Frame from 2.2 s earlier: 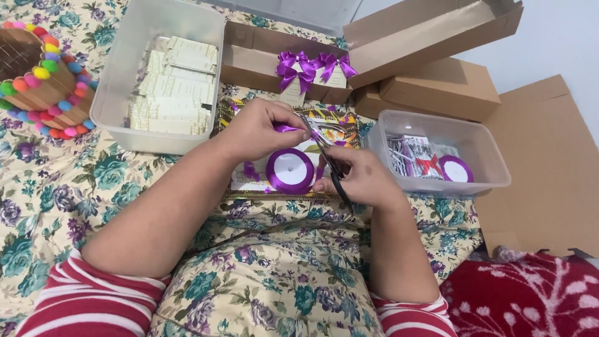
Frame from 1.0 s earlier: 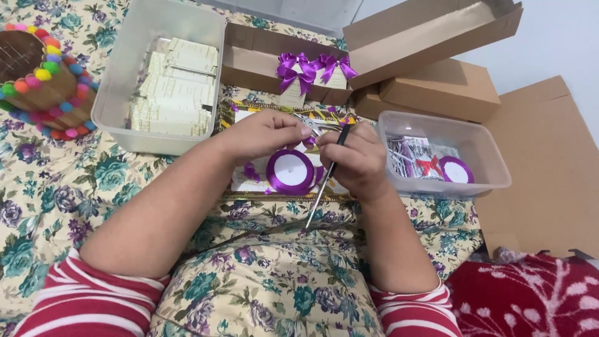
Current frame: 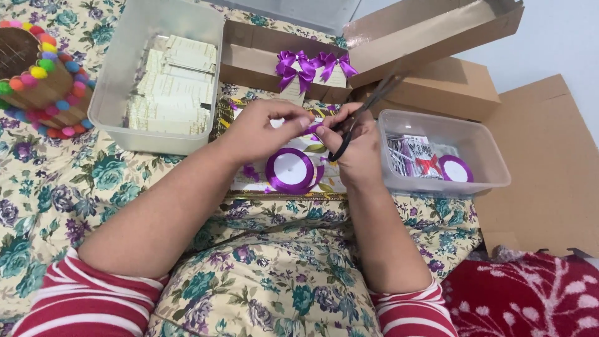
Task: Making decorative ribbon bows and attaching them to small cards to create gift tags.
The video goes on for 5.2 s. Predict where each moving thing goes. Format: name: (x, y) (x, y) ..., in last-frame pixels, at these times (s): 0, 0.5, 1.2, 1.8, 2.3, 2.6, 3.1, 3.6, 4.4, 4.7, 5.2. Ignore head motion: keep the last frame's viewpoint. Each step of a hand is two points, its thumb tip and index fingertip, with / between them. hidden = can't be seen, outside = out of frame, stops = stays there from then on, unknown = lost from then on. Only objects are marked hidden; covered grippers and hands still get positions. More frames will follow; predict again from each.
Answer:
black-handled scissors: (363, 110) (347, 106) (310, 148) (307, 150) (306, 149) (306, 147) stops
purple satin ribbon piece: (311, 129) (288, 151) (288, 135) (278, 139) (277, 140) (278, 141) (278, 141) (277, 143) stops
left hand: (304, 124)/(310, 123) (302, 139)/(303, 134) (296, 118)/(299, 113) (295, 123)/(299, 119) (294, 125)/(299, 122) (293, 124)/(299, 119) (300, 124)/(301, 118) (299, 126)/(301, 123) (298, 129)/(301, 127) stops
right hand: (315, 128)/(339, 119) (312, 136)/(326, 118) (287, 167)/(303, 157) (287, 169)/(301, 161) (286, 172)/(301, 165) (284, 172)/(305, 166) (285, 168)/(308, 166) (283, 172)/(308, 169) (285, 173)/(310, 169) (285, 172)/(311, 171) (288, 177)/(315, 172)

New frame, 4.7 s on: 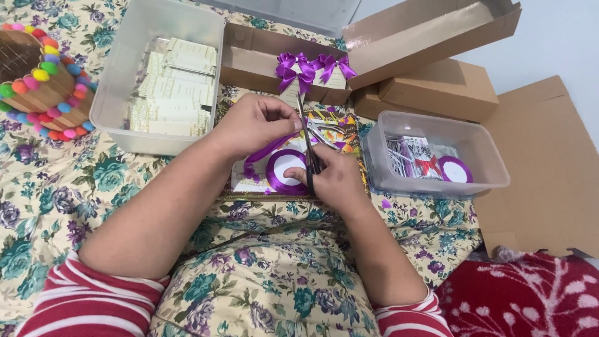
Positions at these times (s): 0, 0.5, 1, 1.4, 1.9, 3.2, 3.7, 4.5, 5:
black-handled scissors: (308, 146) (308, 146) (324, 144) (329, 148) (319, 146) (317, 152) stops
purple satin ribbon piece: (272, 146) (273, 147) (282, 139) (289, 134) (288, 132) (298, 124) (300, 102) (304, 102) (305, 111)
left hand: (297, 128)/(302, 126) (295, 130)/(299, 128) (301, 125)/(303, 119) (305, 127)/(301, 105) (298, 104)/(298, 98) (299, 127)/(298, 123) (295, 108)/(294, 100) (299, 112)/(296, 102) (301, 114)/(299, 104)
right hand: (283, 172)/(309, 171) (286, 177)/(313, 172) (307, 170)/(330, 141) (315, 169)/(337, 150) (318, 170)/(326, 166) (309, 118)/(300, 99) (311, 125)/(308, 95) (324, 114)/(321, 108) (313, 118)/(320, 109)

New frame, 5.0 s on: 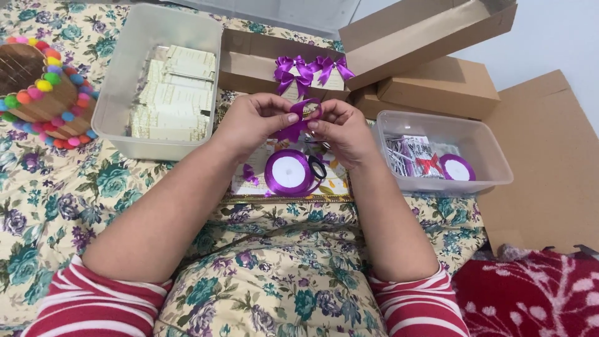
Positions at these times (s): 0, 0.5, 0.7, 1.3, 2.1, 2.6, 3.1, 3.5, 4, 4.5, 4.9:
right hand: (310, 123)/(316, 113) (306, 123)/(315, 113) (306, 121)/(317, 113) (308, 128)/(317, 103) (308, 125)/(314, 98) (307, 124)/(310, 107) (312, 123)/(313, 118) (308, 122)/(309, 120) (306, 119)/(308, 118) (302, 134)/(312, 99) (324, 120)/(330, 97)

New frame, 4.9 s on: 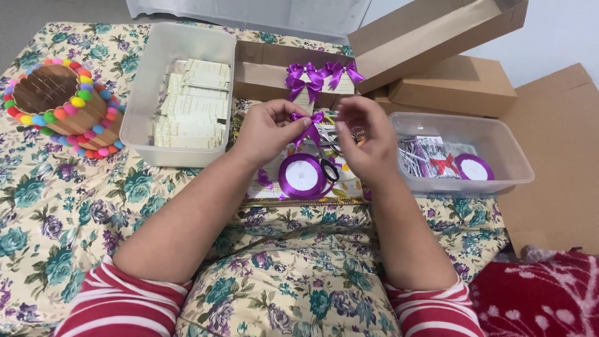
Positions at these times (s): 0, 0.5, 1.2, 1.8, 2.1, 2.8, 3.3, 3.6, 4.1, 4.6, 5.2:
purple satin ribbon piece: (309, 126) (310, 127) (309, 126) (313, 128) (318, 135) (316, 135) (313, 133) (313, 131) (313, 131) (311, 137) (311, 137)
silver twist tie: hidden hidden (422, 128) (325, 131) (314, 145) (312, 140) (308, 147) stops
left hand: (307, 125)/(307, 118) (309, 127)/(308, 119) (308, 125)/(308, 115) (312, 127)/(311, 117) (313, 137)/(313, 127) (310, 137)/(312, 128) (308, 134)/(309, 126) (309, 131)/(309, 122) (311, 133)/(310, 123) (307, 129)/(307, 122) (308, 134)/(310, 123)
right hand: (336, 123)/(341, 101) (423, 155)/(414, 152) (409, 120)/(412, 112) (332, 124)/(335, 115) (325, 117)/(325, 110) (319, 119)/(320, 112) (316, 119)/(316, 111) (314, 141)/(320, 98) (314, 131)/(318, 111) (313, 134)/(317, 126) (314, 134)/(315, 130)

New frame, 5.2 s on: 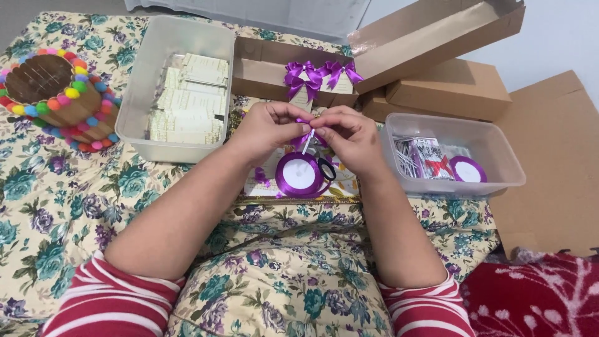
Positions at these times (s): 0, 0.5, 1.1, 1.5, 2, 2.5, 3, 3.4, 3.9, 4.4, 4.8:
silver twist tie: (308, 140) (307, 131) (310, 137) (311, 134) (317, 140) (318, 139) (316, 140) (317, 140) (309, 132) stops
right hand: (314, 130)/(314, 126) (303, 142)/(311, 118) (304, 145)/(308, 115) (313, 133)/(316, 109) (316, 128)/(320, 119) (315, 126)/(321, 117) (315, 127)/(319, 119) (314, 127)/(318, 120) (309, 141)/(324, 98) stops

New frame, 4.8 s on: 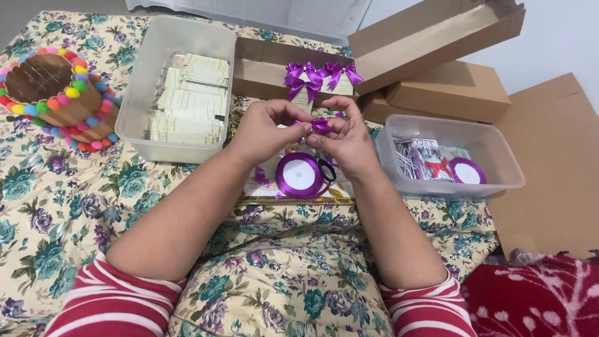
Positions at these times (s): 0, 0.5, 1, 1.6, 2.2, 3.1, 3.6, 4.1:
purple satin ribbon piece: (316, 126) (315, 131) (310, 129) (308, 134) (304, 130) (313, 131) (308, 132) (315, 145)
left hand: (305, 130)/(306, 119) (307, 131)/(306, 122) (305, 124)/(301, 105) (302, 125)/(299, 102) (304, 128)/(305, 95) (309, 132)/(310, 92) (306, 132)/(304, 105) (313, 143)/(316, 117)
right hand: (309, 139)/(327, 102) (302, 147)/(322, 98) (314, 131)/(328, 96) (308, 135)/(306, 132) (309, 135)/(307, 133) (311, 140)/(320, 110) (314, 136)/(324, 102) (317, 132)/(320, 126)

